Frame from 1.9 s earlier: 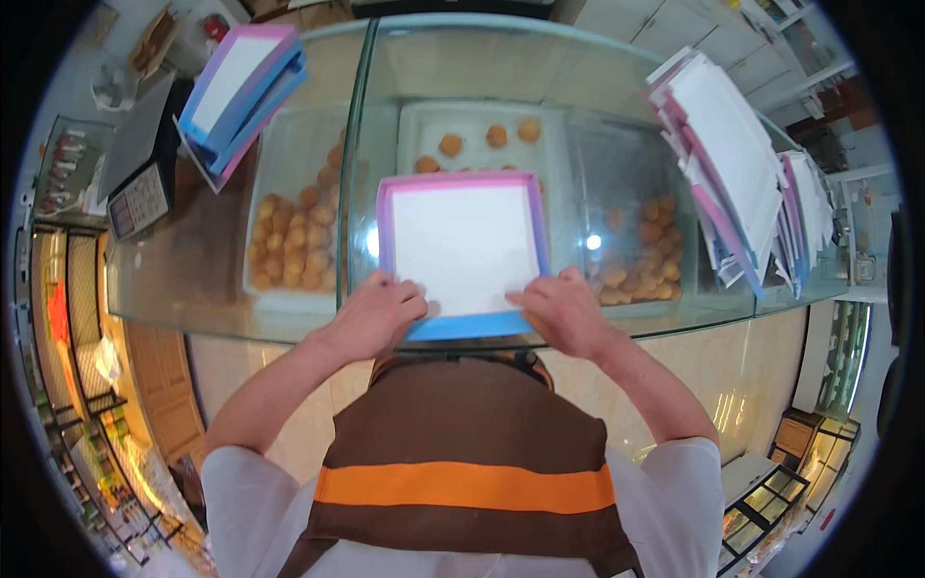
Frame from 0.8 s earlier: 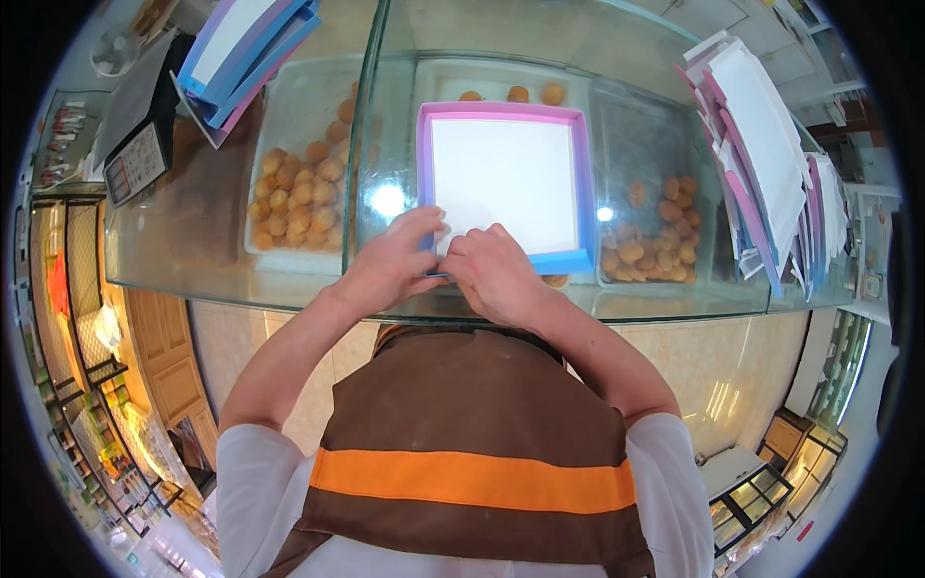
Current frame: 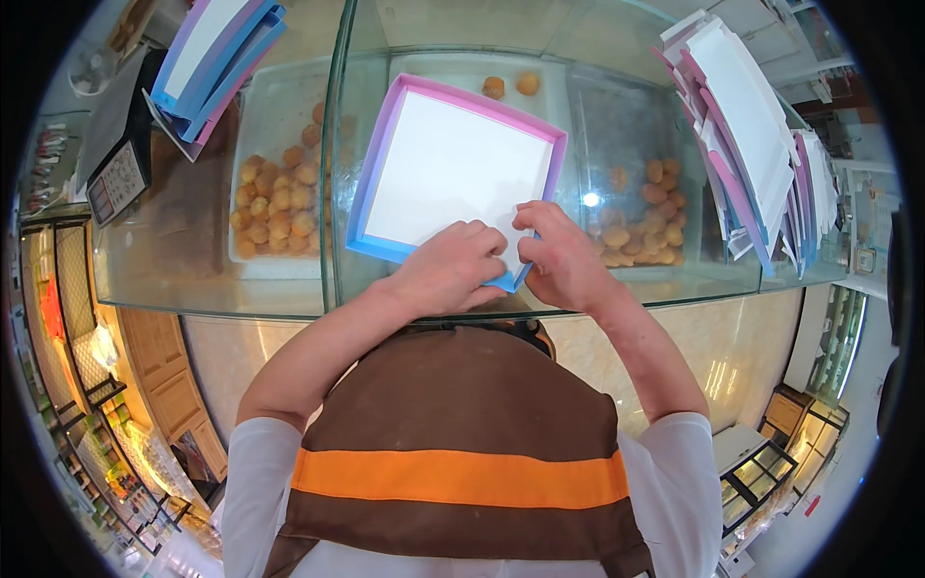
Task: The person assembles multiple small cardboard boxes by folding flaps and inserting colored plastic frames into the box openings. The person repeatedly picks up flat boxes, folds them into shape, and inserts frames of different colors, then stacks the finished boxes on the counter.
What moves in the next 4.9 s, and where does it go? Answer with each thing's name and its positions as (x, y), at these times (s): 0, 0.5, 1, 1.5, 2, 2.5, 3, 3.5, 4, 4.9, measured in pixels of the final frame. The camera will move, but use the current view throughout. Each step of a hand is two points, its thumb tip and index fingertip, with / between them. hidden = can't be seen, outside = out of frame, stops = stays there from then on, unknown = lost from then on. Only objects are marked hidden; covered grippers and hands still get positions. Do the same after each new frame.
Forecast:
pink and blue cardboard box: (457, 181) (455, 163) outside (189, 36) (183, 41) stops
pink and blue cardboard box: (744, 118) (744, 118) (744, 118) (749, 112) (741, 104) (794, 66) (530, 135) (489, 254) (489, 258) (477, 210)
left hand: (497, 293)/(493, 276) (467, 269)/(473, 257) (239, 1)/outside (201, 39)/(193, 33) (275, 145)/(269, 133) (314, 197)/(307, 184) (187, 115)/(240, 8) (263, 212)/(325, 125) (294, 249)/(293, 227) (356, 298)/(363, 296)
right hand: (540, 263)/(527, 254) (518, 275)/(516, 258) (522, 249)/(536, 211) (717, 145)/(736, 137) (701, 97)/(704, 105) (830, 123)/(820, 120) (763, 144)/(715, 104) (693, 211)/(621, 172) (676, 223)/(653, 233) (582, 300)/(579, 295)

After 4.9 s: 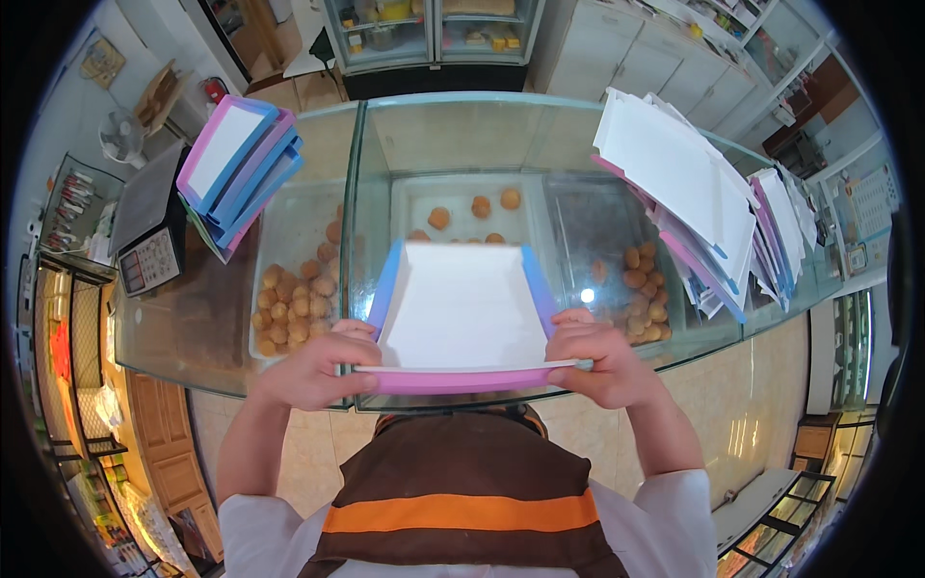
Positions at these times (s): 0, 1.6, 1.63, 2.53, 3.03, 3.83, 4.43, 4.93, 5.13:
pink and blue cardboard box: (462, 315) (466, 271) (466, 272) (467, 295) (461, 329) (456, 346) (460, 344) (455, 295) (443, 282)
left hand: (374, 383)/(379, 382) (499, 362)/(497, 354) (499, 361)/(497, 354) (341, 299)/(355, 265) (342, 300)/(339, 290) (344, 312)/(342, 318) (345, 314)/(354, 320) (323, 281)/(334, 277) (333, 288)/(338, 284)
right hand: (552, 377)/(549, 373) (532, 348)/(527, 335) (529, 351)/(525, 339) (557, 257)/(534, 249) (568, 291)/(561, 273) (565, 316)/(564, 316) (572, 324)/(550, 320) (597, 289)/(575, 278) (573, 279)/(554, 269)

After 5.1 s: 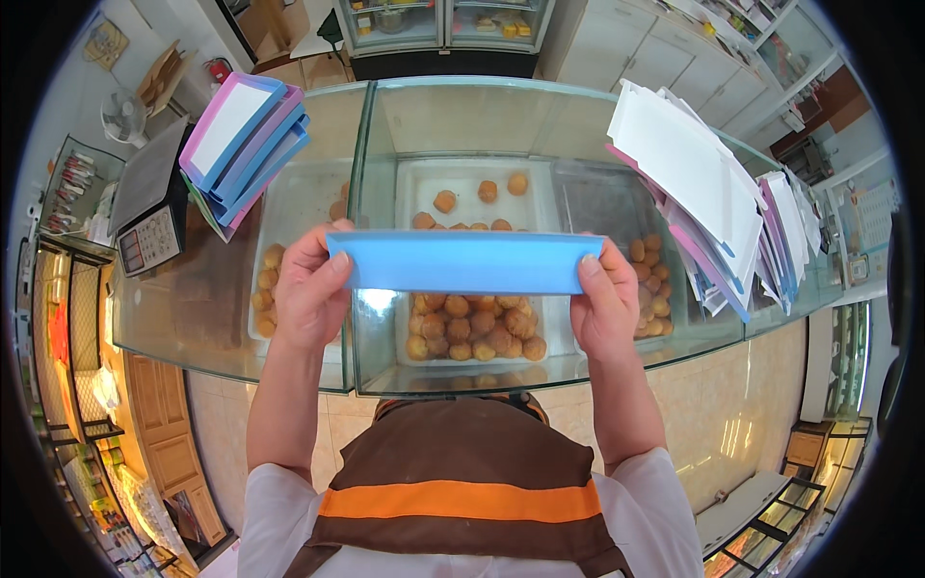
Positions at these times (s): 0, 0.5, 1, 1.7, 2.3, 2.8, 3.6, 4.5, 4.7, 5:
pink and blue cardboard box: (462, 263) (460, 298) (457, 286) (472, 270) (490, 263) (325, 54) (222, 115) stops
pink and blue cardboard box: (687, 166) (687, 166) (687, 166) (687, 166) (687, 166) (687, 166) (675, 136) (471, 286) (471, 322) (462, 325)
left hand: (340, 268)/(344, 264) (402, 361)/(415, 359) (394, 360)/(396, 355) (516, 351)/(517, 337) (470, 341)/(474, 331) (278, 154)/(286, 144) (234, 148)/(222, 121) (316, 243)/(359, 228) (286, 296)/(350, 280) (305, 266)/(354, 256)
right hand: (585, 267)/(566, 256) (529, 356)/(516, 351) (541, 342)/(506, 313) (547, 342)/(532, 297) (542, 345)/(544, 336) (551, 324)/(563, 293) (678, 172)/(690, 158) (601, 261)/(569, 235) (610, 270)/(562, 258) (604, 281)/(546, 286)

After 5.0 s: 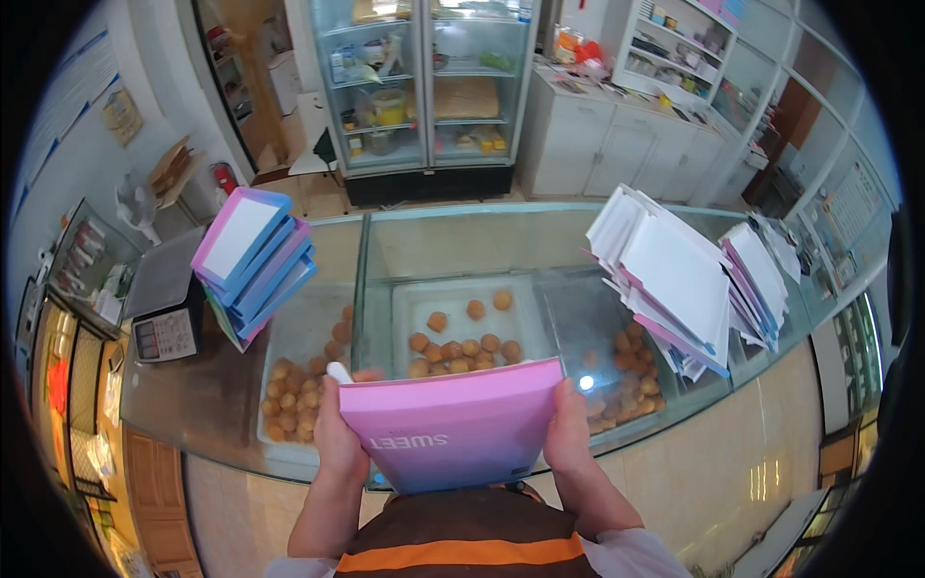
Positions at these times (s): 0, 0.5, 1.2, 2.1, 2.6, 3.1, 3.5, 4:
pink and blue cardboard box: (451, 423) (456, 417) (458, 399) (461, 381) (462, 363) (461, 359) (452, 354) (461, 362)
left hand: (320, 379)/(359, 372) (343, 394)/(349, 382) (344, 366)/(357, 353) (410, 460)/(414, 450) (436, 445)/(435, 428) (438, 445)/(426, 432) (437, 443)/(423, 415) (404, 437)/(407, 429)
right hand: (566, 374)/(521, 386) (554, 377)/(546, 383) (560, 360)/(551, 361) (525, 434)/(513, 426) (453, 443)/(447, 432) (450, 440)/(445, 428) (446, 439)/(448, 436) (491, 428)/(467, 411)

